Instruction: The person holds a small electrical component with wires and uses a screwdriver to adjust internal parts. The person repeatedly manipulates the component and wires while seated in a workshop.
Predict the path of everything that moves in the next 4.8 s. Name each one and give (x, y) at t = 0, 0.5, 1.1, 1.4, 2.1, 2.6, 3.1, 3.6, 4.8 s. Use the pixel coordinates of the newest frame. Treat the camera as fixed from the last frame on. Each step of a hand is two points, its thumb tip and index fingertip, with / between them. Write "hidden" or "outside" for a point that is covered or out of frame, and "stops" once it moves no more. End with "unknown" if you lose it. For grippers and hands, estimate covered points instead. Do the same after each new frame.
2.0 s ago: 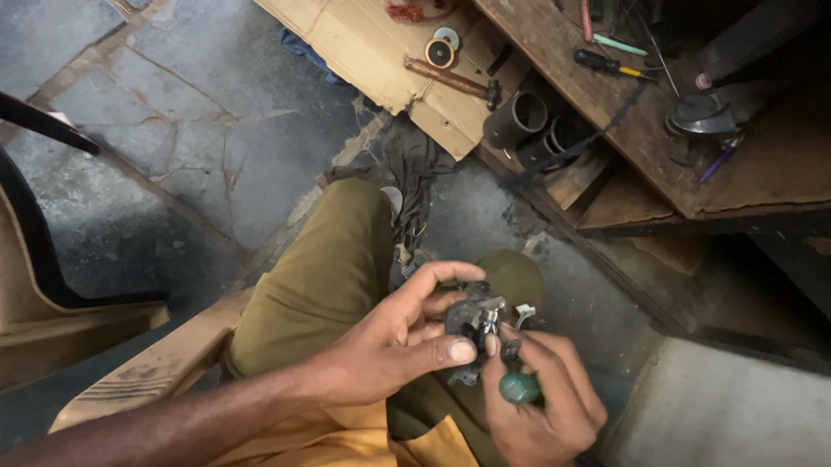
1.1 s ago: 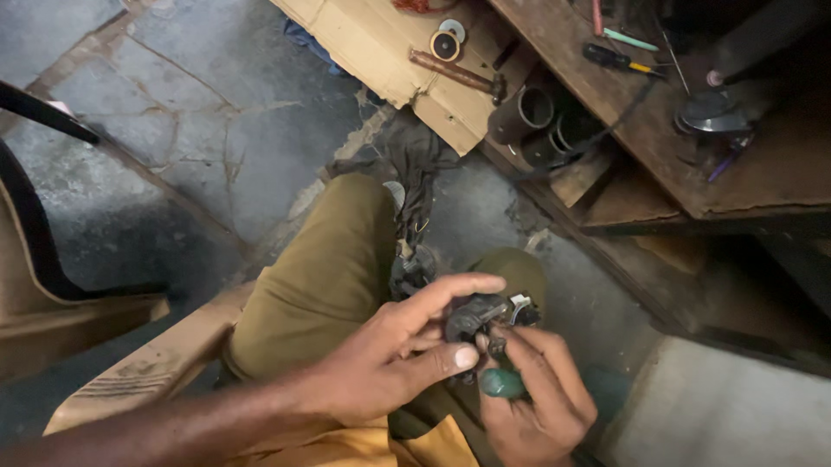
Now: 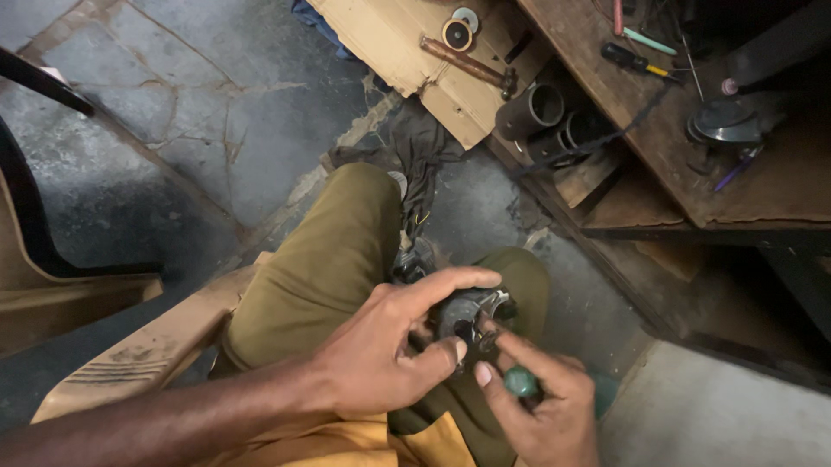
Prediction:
black switch housing with wires: (467, 318) (462, 309) (465, 308) (471, 332) (474, 337) (472, 334) (486, 273) (482, 245) (500, 264)
green and yellow screwdriver: (521, 381) (504, 419) (502, 403) (539, 359) (534, 354) (520, 360) (529, 293) (512, 256) (559, 283)
left hand: (448, 346)/(493, 277) (447, 336)/(481, 264) (447, 332)/(461, 266) (461, 362)/(468, 294) (465, 356)/(463, 307) (461, 350)/(460, 303) (477, 293)/(479, 241) (484, 251)/(492, 213) (488, 231)/(505, 219)
right hand: (484, 369)/(493, 323) (464, 389)/(483, 328) (462, 381)/(481, 330) (489, 346)/(517, 298) (485, 343)/(494, 302) (483, 342)/(499, 305) (492, 283)/(502, 252) (490, 254)/(489, 222) (525, 270)/(534, 241)

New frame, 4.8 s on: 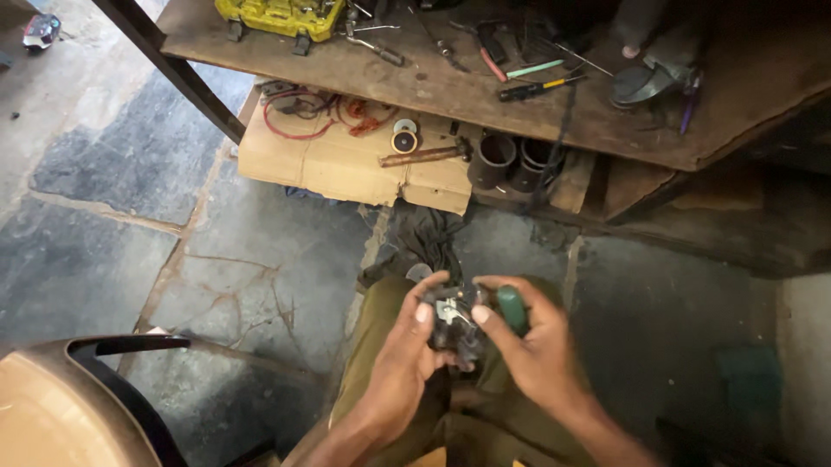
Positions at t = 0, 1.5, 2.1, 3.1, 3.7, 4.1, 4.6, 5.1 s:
black switch housing with wires: (453, 319) (440, 349) (439, 350) (429, 336) (394, 353) (394, 356) (392, 354) (391, 339)
green and yellow screwdriver: (512, 309) (510, 347) (508, 354) (595, 364) (494, 398) (501, 386) (501, 386) (485, 410)
left hand: (420, 303)/(446, 280) (411, 309)/(443, 314) (410, 311)/(446, 313) (405, 302)/(430, 297) (363, 316)/(408, 317) (368, 313)/(421, 310) (368, 310)/(416, 297) (359, 289)/(400, 300)
right hand: (476, 314)/(476, 285) (469, 355)/(470, 320) (467, 358)/(470, 321) (561, 361)/(550, 338) (475, 418)/(480, 380) (479, 410)/(489, 370) (481, 412)/(492, 374) (478, 445)/(489, 421)

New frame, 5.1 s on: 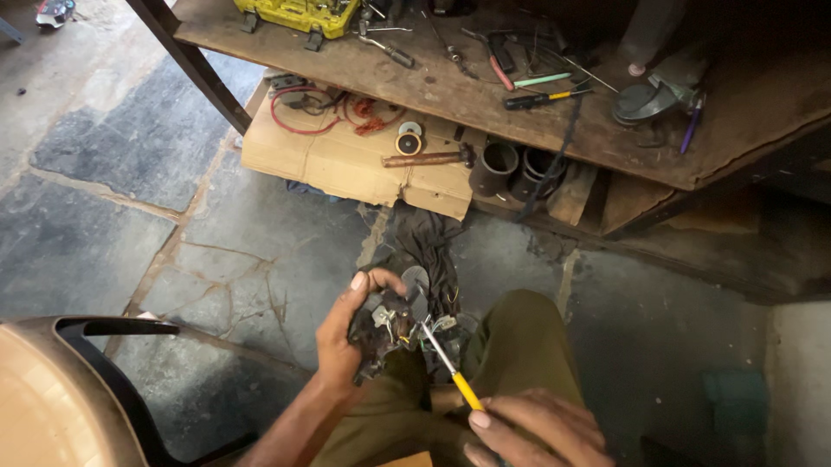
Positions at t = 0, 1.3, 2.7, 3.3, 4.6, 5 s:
black switch housing with wires: (384, 330) (415, 323) (416, 331) stops
green and yellow screwdriver: (473, 402) (451, 391) (453, 392) (453, 390) (447, 391) (446, 390)
left hand: (357, 278)/(397, 292) (382, 282)/(430, 298) (383, 286)/(417, 302) (377, 288)/(412, 283) (385, 285)/(412, 300) (389, 286)/(412, 302)
right hand: (464, 437)/(476, 413) (448, 415)/(451, 389) (451, 414)/(456, 395) (449, 412)/(455, 394) (444, 413)/(447, 395) (444, 416)/(447, 396)

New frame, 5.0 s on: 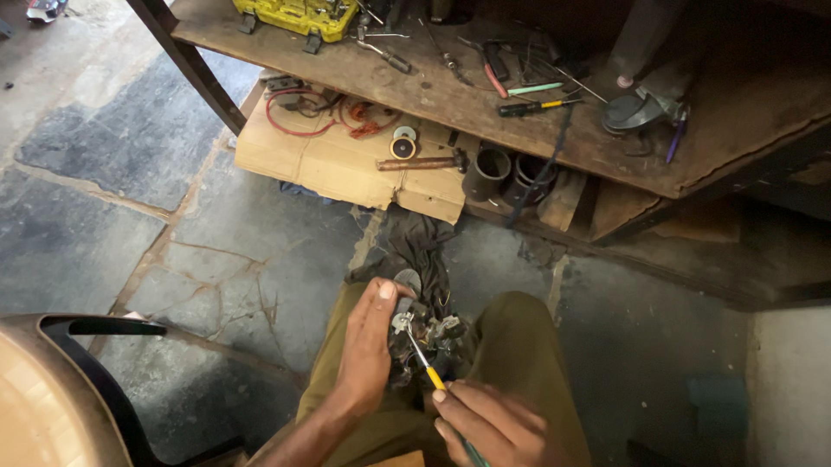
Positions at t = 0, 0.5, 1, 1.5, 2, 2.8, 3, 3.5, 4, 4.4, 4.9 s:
green and yellow screwdriver: (441, 388) (446, 411) (447, 416) (447, 409) (443, 405) (442, 404) (444, 399) (450, 392) (449, 392) (448, 390) (441, 391)
left hand: (387, 286)/(408, 301) (397, 328)/(410, 298) (388, 325)/(413, 310) (381, 315)/(407, 299) (381, 301)/(405, 304) (387, 295)/(409, 304) (373, 286)/(410, 288) (369, 283)/(406, 287) (379, 287)/(416, 296) stops
right hand: (440, 413)/(443, 393) (437, 428)/(442, 413) (439, 432)/(440, 415) (436, 424)/(436, 410) (433, 431)/(435, 409) (431, 430)/(433, 405) (435, 435)/(436, 404) (443, 427)/(446, 399) stops

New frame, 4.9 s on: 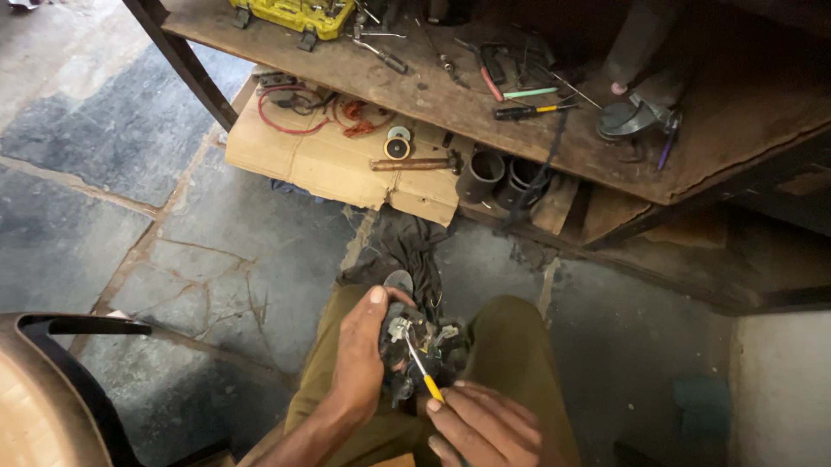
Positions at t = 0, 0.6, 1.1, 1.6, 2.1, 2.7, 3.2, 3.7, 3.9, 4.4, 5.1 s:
black switch housing with wires: (403, 336) (402, 343) (403, 338) (403, 334) (383, 315) (446, 350) (446, 351) (441, 338) (441, 338) (442, 343) (450, 354)
green and yellow screwdriver: (436, 393) (436, 401) (436, 389) (417, 352) (518, 344) (527, 345) (544, 352) (504, 415) (501, 416) (503, 419) (512, 424)
left hand: (376, 289)/(409, 307) (378, 293)/(410, 314) (384, 299)/(408, 312) (387, 294)/(409, 313) (353, 281)/(400, 285) (415, 310)/(460, 314) (447, 364)/(453, 329) (448, 348)/(457, 331) (447, 349)/(454, 333) (450, 352)/(456, 334) (451, 365)/(461, 352)
right hand: (438, 426)/(438, 398) (433, 423)/(435, 403) (436, 393)/(442, 390) (432, 369)/(439, 353) (506, 389)/(511, 351) (516, 359)/(514, 326) (530, 357)/(539, 324) (503, 428)/(502, 406) (498, 432)/(499, 410) (501, 429)/(500, 406) (502, 420)/(499, 406)

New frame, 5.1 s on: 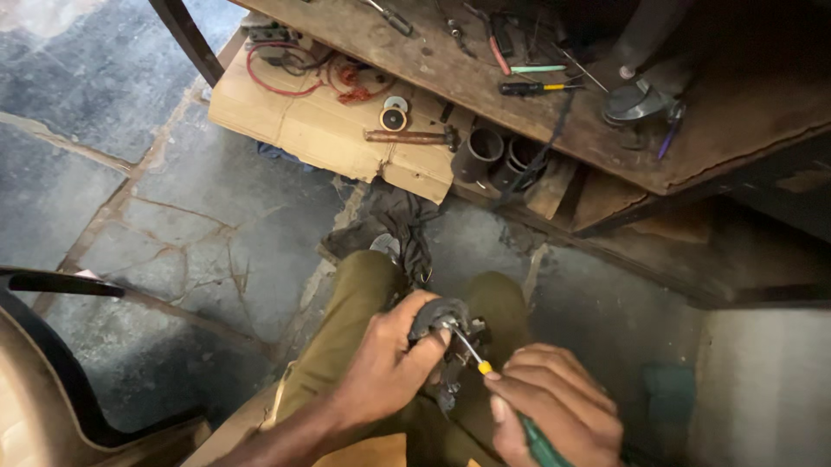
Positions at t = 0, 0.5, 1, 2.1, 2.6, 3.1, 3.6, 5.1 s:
black switch housing with wires: (440, 324) (440, 323) (429, 318) (424, 310) (429, 306) (434, 313) (429, 305) (434, 319)
left hand: (442, 335)/(451, 323) (442, 332)/(448, 325) (427, 325)/(434, 316) (421, 311)/(437, 302) (432, 315)/(443, 299) (438, 324)/(451, 304) (427, 312)/(440, 309) (438, 325)/(449, 327)
right hand: (494, 388)/(492, 374) (499, 405)/(500, 387) (501, 394)/(497, 376) (504, 391)/(502, 369) (489, 383)/(488, 358) (497, 386)/(490, 365) (487, 389)/(487, 362) (499, 372)/(488, 352)

